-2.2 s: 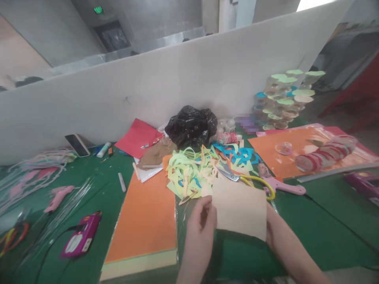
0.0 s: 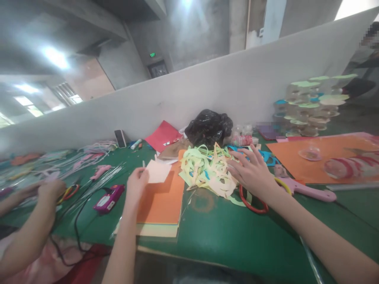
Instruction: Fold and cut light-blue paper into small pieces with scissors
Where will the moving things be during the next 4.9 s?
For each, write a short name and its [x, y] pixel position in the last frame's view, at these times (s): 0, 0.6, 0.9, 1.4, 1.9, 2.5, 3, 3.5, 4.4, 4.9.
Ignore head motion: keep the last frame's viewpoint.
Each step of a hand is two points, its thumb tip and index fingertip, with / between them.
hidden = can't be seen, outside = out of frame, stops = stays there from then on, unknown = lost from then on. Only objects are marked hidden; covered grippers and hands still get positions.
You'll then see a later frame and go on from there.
peach paper piece: [158, 170] [165, 177] [164, 175] [176, 167] [216, 168] [216, 164] [217, 162] [222, 173] stops
left hand: [148, 172]/[147, 171] [157, 178]/[155, 171] [155, 174]/[156, 167] [167, 168]/[168, 164] [211, 167]/[211, 165] [211, 169]/[208, 170] [212, 168]/[210, 166] [220, 174]/[222, 171] [223, 176]/[221, 180] [222, 177]/[221, 179]
right hand: [228, 169]/[229, 165] [242, 162]/[234, 158] [247, 161]/[239, 156] [231, 170]/[222, 159] [230, 172]/[225, 174] [230, 166]/[227, 167] [227, 170]/[227, 172] [227, 166]/[226, 170] [229, 167]/[224, 162] [227, 166]/[227, 167]

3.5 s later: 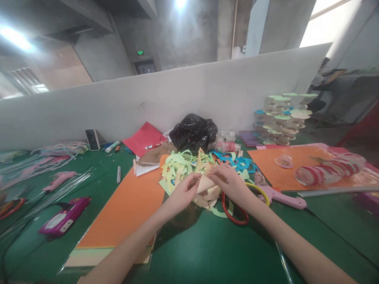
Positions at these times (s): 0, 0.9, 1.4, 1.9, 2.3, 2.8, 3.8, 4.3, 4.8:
peach paper piece: [205, 183] [207, 182] [206, 183] [207, 182] [209, 182] [209, 180] [199, 165] [211, 172] [207, 167]
left hand: [204, 184]/[206, 180] [206, 186]/[205, 190] [205, 188]/[205, 189] [204, 187]/[205, 189] [203, 185]/[204, 190] [201, 184]/[201, 195] [194, 175]/[193, 183] [206, 184]/[206, 190] [202, 177]/[197, 184]
right hand: [212, 175]/[211, 179] [213, 176]/[209, 170] [211, 176]/[212, 176] [213, 175]/[212, 176] [215, 174]/[214, 175] [215, 174]/[214, 174] [213, 170]/[217, 162] [200, 189]/[201, 191] [217, 169]/[221, 173]

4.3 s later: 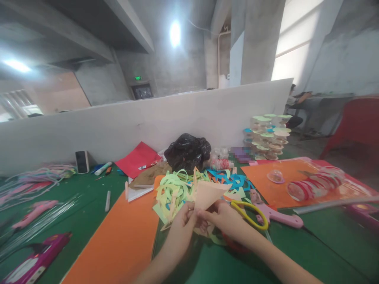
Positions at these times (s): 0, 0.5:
left hand: [203, 208]/[203, 215] [198, 200]/[194, 208]
right hand: [197, 215]/[199, 216] [214, 191]/[218, 194]

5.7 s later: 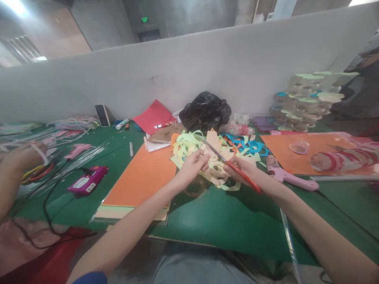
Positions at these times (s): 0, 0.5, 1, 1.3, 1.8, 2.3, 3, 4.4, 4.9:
scissors with red and yellow handles: hidden hidden [242, 163] [232, 169] [227, 175] stops
plastic pack of colored paper with orange top sheet: [142, 178] [142, 178] [142, 178] [142, 178] [142, 178] [147, 178] [146, 173] [148, 171] [148, 169]
left hand: [210, 154]/[207, 161] [207, 160]/[206, 145] [169, 194]/[173, 184] [135, 219]/[142, 203] [147, 215]/[148, 207] [151, 208]/[152, 200] [140, 198]/[152, 192] [132, 201]/[146, 191] [139, 203]/[145, 194]

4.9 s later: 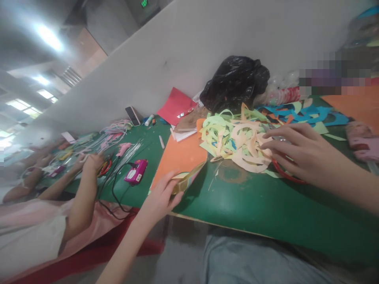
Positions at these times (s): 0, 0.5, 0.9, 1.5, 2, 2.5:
plastic pack of colored paper with orange top sheet: [180, 158] [180, 156] [182, 156] [181, 157] [181, 158] [174, 150]
left hand: [178, 189]/[181, 180] [173, 182]/[177, 179] [179, 187]/[181, 181] [177, 184]/[180, 183] [177, 180]/[180, 181] [160, 162]/[164, 162]
right hand: [270, 152]/[265, 153] [269, 152]/[266, 153] [270, 151]/[265, 152] [269, 152]/[264, 152] [225, 159]/[215, 151] [199, 148]/[195, 147]

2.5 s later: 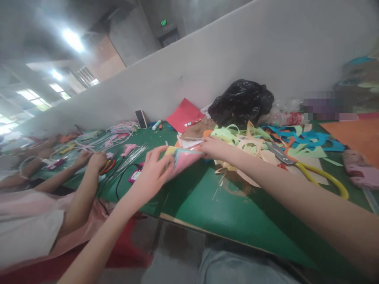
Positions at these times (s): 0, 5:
plastic pack of colored paper with orange top sheet: [185, 155] [214, 209]
stack of light-blue paper sheets: [179, 155] [186, 172]
left hand: [171, 165]/[173, 165] [175, 195]/[188, 192]

